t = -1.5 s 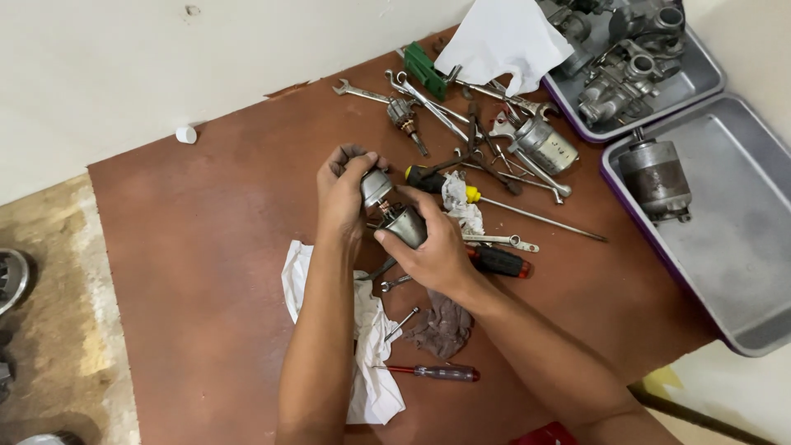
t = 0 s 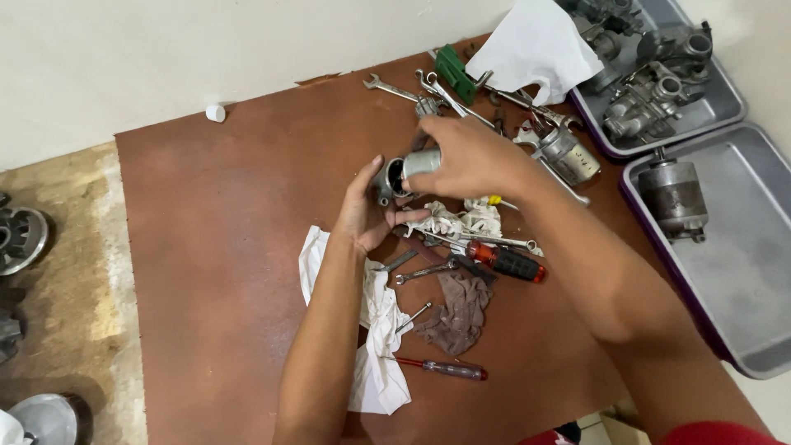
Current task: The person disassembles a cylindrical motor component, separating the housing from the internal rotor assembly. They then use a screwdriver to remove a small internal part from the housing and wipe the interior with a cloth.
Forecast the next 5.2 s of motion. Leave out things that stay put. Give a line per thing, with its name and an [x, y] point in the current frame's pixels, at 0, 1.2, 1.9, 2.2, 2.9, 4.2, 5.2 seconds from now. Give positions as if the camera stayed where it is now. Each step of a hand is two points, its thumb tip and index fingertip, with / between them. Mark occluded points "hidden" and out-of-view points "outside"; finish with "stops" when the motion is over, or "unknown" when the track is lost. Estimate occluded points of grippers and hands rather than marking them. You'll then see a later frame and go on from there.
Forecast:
round metal motor end housing: [391, 180] [408, 186] [410, 183] [423, 191] [436, 194] [334, 167] [339, 169]
silver cylindrical motor body with rotor: [421, 166] [455, 145] [475, 199] [482, 216] [499, 224] [467, 263] [435, 263]
left hand: [374, 158]/[402, 161] [386, 163]/[418, 179] [434, 193]/[425, 176] [447, 206]/[436, 182] [455, 212]/[448, 188] [317, 143]/[339, 151] [323, 143]/[348, 149]
right hand: [412, 184]/[423, 151] [419, 165]/[435, 143] [453, 197]/[448, 178] [464, 209]/[452, 188] [473, 227]/[458, 198] [475, 280]/[449, 254] [434, 292]/[417, 243]

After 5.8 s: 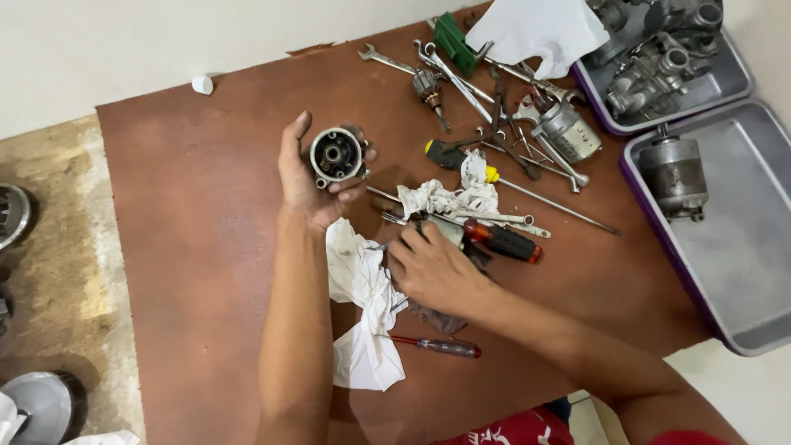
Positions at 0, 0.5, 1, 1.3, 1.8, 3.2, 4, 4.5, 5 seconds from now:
round metal motor end housing: [335, 155] [356, 172] [367, 175] [368, 171] [374, 171] [378, 154] [385, 162] stops
thin black rubber O-ring: [393, 280] [385, 285] [380, 173] [376, 173] [385, 173] [396, 155] [399, 163] stops
left hand: [298, 114]/[355, 136] [317, 114]/[382, 156] [325, 112]/[389, 149] [331, 115]/[392, 145] [358, 139]/[388, 144] [327, 106]/[388, 129] [375, 131]/[387, 148] [336, 109]/[377, 149] [371, 131]/[384, 151]
right hand: [397, 265]/[401, 260] [385, 271]/[396, 265] [383, 157]/[393, 156] [384, 147]/[395, 153] [386, 149]/[395, 147] [372, 165]/[394, 131] [369, 168]/[392, 131] [378, 176]/[394, 130] [382, 176]/[394, 128]

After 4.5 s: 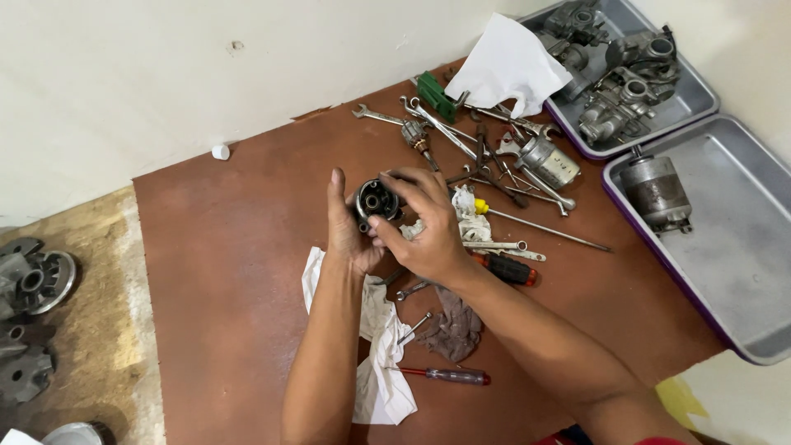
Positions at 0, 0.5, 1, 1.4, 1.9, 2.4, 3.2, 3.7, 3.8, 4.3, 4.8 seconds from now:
left hand: [334, 165]/[372, 195] [365, 180]/[378, 195] [362, 181]/[387, 182] [358, 178]/[399, 183] [362, 191]/[389, 185] [380, 202]/[400, 188] [350, 176]/[393, 197] [372, 177]/[396, 198] [375, 179]/[394, 198] [370, 181]/[395, 182] [341, 168]/[387, 172]
right hand: [371, 216]/[380, 177] [375, 216]/[381, 176] [373, 223]/[372, 214] [384, 212]/[397, 178] [394, 198]/[399, 172] [406, 182]/[411, 175] [403, 188]/[395, 174] [408, 197]/[397, 178] [410, 203]/[394, 175] [398, 247]/[389, 196] [385, 253]/[374, 207]

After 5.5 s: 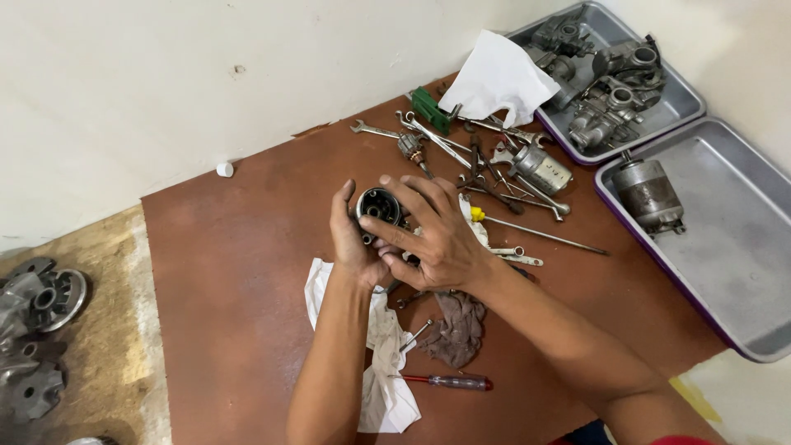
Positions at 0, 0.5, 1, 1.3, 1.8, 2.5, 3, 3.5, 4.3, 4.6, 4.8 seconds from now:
round metal motor end housing: [378, 211] [393, 216] [398, 216] [396, 215] [392, 214] [392, 211] [399, 212] [396, 212] [399, 213] stops
thin black rubber O-ring: [379, 209] [394, 213] [401, 215] [398, 215] [396, 214] [404, 224] [401, 212] [399, 212] [403, 213] stops
left hand: [345, 183]/[391, 200] [356, 186]/[410, 198] [356, 179]/[409, 205] [351, 175]/[410, 204] [348, 177]/[410, 200] [345, 178]/[408, 194] [351, 177]/[418, 195] [348, 174]/[408, 201] [351, 175]/[406, 205] stops
right hand: [381, 251]/[360, 218] [391, 241]/[365, 214] [400, 235]/[388, 187] [411, 225]/[407, 175] [417, 212]/[411, 198] [415, 204]/[418, 205] [407, 189]/[414, 191] [412, 195]/[418, 199] [416, 197]/[421, 201] [420, 189]/[425, 192] [416, 191]/[421, 194]

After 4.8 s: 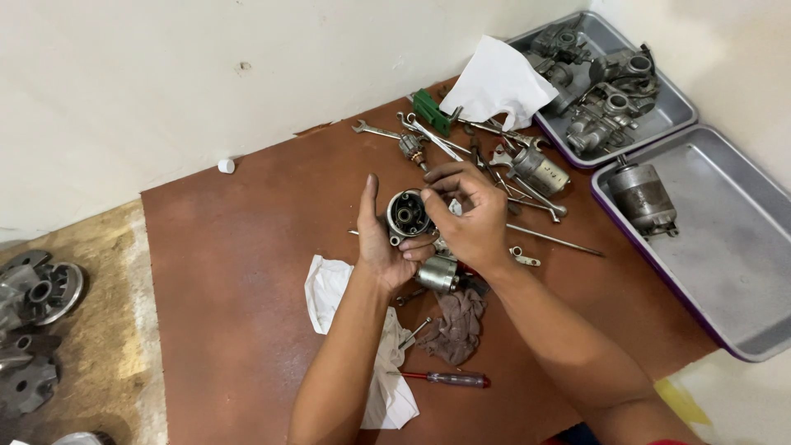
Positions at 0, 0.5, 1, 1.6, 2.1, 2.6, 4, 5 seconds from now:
left hand: [363, 175]/[412, 208] [385, 183]/[409, 213] [370, 170]/[421, 203] [344, 191]/[401, 183] [346, 189]/[399, 171] [419, 213]/[412, 178] [434, 236]/[413, 176] [389, 194]/[409, 175]
right hand: [423, 190]/[427, 193] [420, 189]/[425, 192] [431, 218]/[413, 191] [379, 234]/[410, 178] [391, 232]/[403, 179] [415, 234]/[405, 194] [418, 239]/[408, 194] [412, 239]/[408, 188]

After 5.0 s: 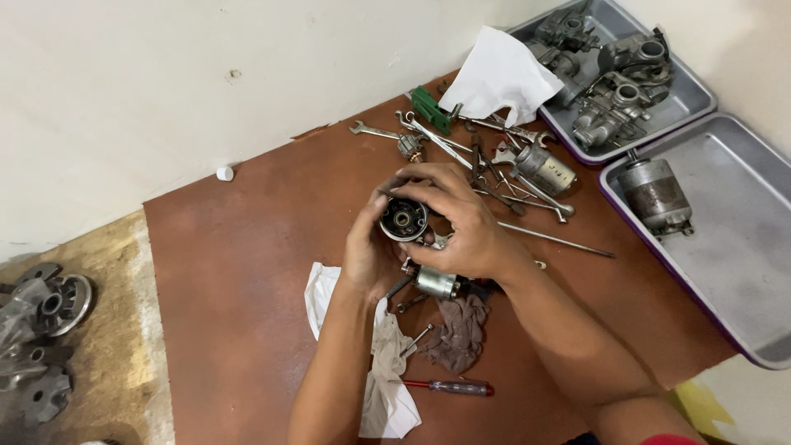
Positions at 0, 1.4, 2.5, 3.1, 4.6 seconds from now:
left hand: [377, 196]/[400, 174] [340, 194]/[387, 172] [379, 196]/[383, 177] [376, 199]/[381, 174] [373, 203]/[383, 172]
right hand: [402, 242]/[395, 191] [379, 240]/[394, 201] [404, 232]/[387, 189] [415, 223]/[387, 191] [402, 239]/[389, 197]

